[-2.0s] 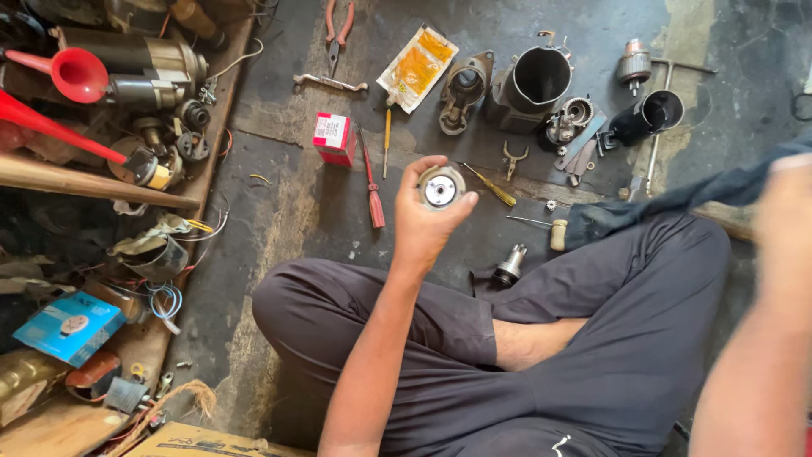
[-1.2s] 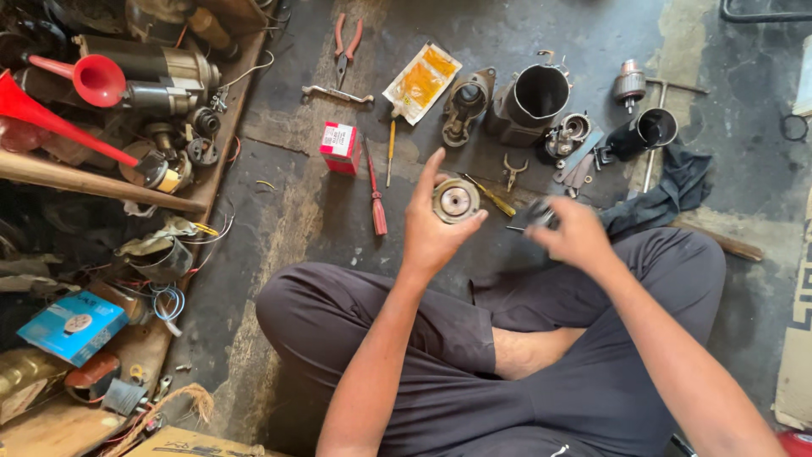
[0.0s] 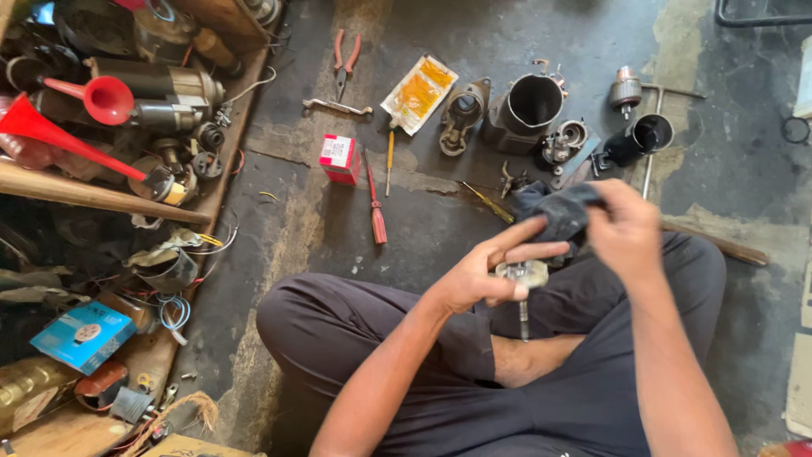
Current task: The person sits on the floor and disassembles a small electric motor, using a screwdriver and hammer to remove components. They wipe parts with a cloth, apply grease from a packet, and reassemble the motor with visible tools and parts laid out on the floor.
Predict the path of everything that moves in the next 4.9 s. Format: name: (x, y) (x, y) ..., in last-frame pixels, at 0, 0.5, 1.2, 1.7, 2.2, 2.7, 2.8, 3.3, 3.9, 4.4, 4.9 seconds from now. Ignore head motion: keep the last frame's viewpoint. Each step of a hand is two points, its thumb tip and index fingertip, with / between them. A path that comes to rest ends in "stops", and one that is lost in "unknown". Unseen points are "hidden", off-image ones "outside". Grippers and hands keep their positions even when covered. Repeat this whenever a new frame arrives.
metal gear housing with splined shaft: (521, 275) (522, 245) (496, 250) (479, 254) (473, 248) (443, 219) (448, 222) (448, 226) (449, 234) stops
dark blue-grey cloth: (558, 213) (553, 273) (523, 274) (492, 264) (489, 255) (603, 230) (644, 202) stops
yellow and white grease packet: (419, 93) (419, 93) (419, 93) (419, 93) (419, 93) (419, 93) (419, 93) (405, 82) (470, 147) (533, 253) (530, 231)
left hand: (514, 293)/(542, 220) (509, 237)/(524, 208) (509, 224)/(510, 223) (487, 218)/(497, 213) (481, 217)/(489, 210) (460, 202)/(443, 204) (466, 217)/(442, 218) (457, 227)/(447, 203) (464, 180)/(423, 146) (511, 230)/(517, 218) (507, 231)/(515, 213)
right hand: (591, 202)/(583, 182) (576, 265)/(573, 249) (536, 278)/(536, 270) (504, 279)/(506, 241) (501, 278)/(499, 242) (638, 206)/(674, 167) (555, 198)/(571, 167) (421, 86)/(398, 61) (492, 136)/(494, 127) (546, 236)/(536, 225) (523, 246)/(550, 205)

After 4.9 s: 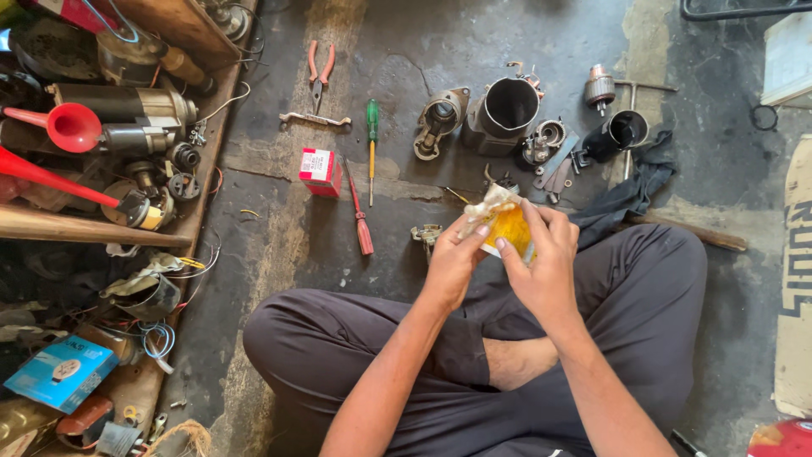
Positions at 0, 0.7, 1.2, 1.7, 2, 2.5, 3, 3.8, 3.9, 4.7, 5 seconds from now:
metal gear housing with splined shaft: (426, 236) (426, 236) (426, 236) (426, 236) (422, 245) (430, 244) (435, 244) (452, 239) (445, 238) stops
yellow and white grease packet: (505, 226) (506, 230) (443, 191) (401, 182) stops
left hand: (484, 228)/(491, 208) (494, 236)/(504, 217) (417, 195)/(407, 177) (450, 250)/(416, 208) (419, 250)/(432, 215) (418, 252)/(431, 224) (436, 241)/(427, 233) (460, 215)/(469, 223) (459, 215)/(470, 222) (451, 211)/(469, 220) (459, 217)/(469, 219)
right hand: (500, 241)/(523, 198) (499, 248)/(510, 211) (544, 259)/(549, 226) (492, 286)/(488, 259) (477, 274)/(483, 251) (446, 280)/(479, 234) (444, 274)/(488, 221) (480, 280)/(487, 236) (476, 272)/(483, 228) (468, 279)/(469, 252) (473, 277)/(480, 244)

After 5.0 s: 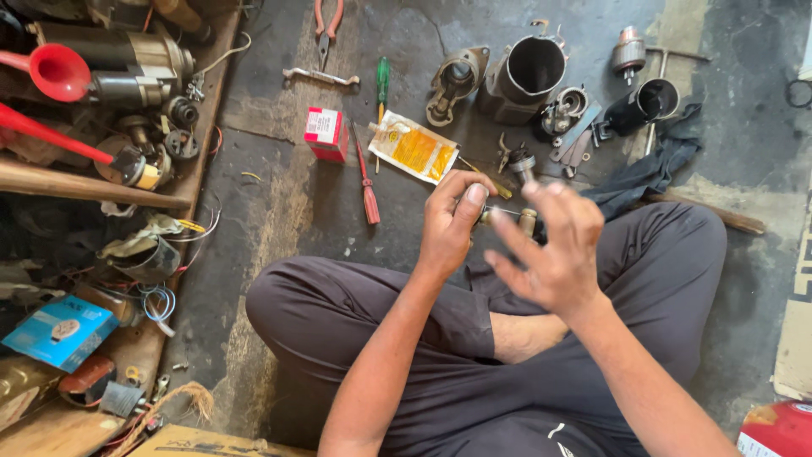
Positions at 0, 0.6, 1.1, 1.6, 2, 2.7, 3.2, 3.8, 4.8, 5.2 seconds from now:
metal gear housing with splined shaft: (486, 213) (485, 210) (496, 202) (502, 205) (507, 216) (511, 222) (516, 222) (515, 224) (501, 217) (496, 219)
left hand: (479, 187)/(488, 190) (480, 189)/(486, 184) (516, 232)/(499, 178) (527, 239)/(500, 181) (532, 258)/(510, 191) (530, 240)/(501, 209) (520, 232)/(513, 220) (518, 241)/(515, 224) (478, 189)/(476, 205) (470, 181)/(487, 205)
right hand: (490, 251)/(500, 217) (505, 252)/(521, 221) (509, 243)/(532, 201) (533, 234)/(521, 197) (537, 234)/(531, 200) (554, 246)/(526, 217) (576, 221)/(555, 183) (584, 213)/(555, 189) (557, 220)/(507, 206) (549, 232)/(511, 223)

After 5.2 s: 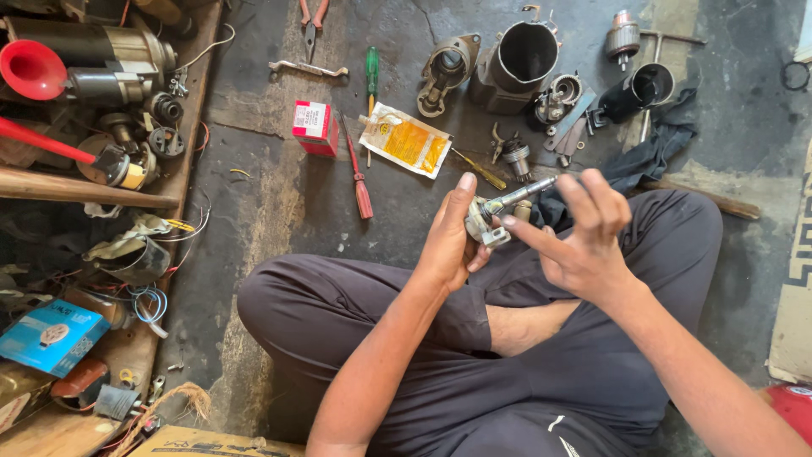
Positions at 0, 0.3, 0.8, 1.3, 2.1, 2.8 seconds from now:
metal gear housing with splined shaft: (488, 217) (489, 221) (491, 222) (488, 215) (483, 220) (506, 205)
left hand: (461, 177)/(480, 201) (472, 178)/(475, 205) (488, 185)/(479, 204) (466, 171)/(498, 208) (463, 178)/(496, 221) (519, 244)/(507, 175)
right hand: (544, 227)/(504, 220) (533, 218)/(499, 204) (539, 226)/(513, 201) (535, 208)/(501, 205) (563, 209)/(566, 156) (592, 198)/(634, 129)

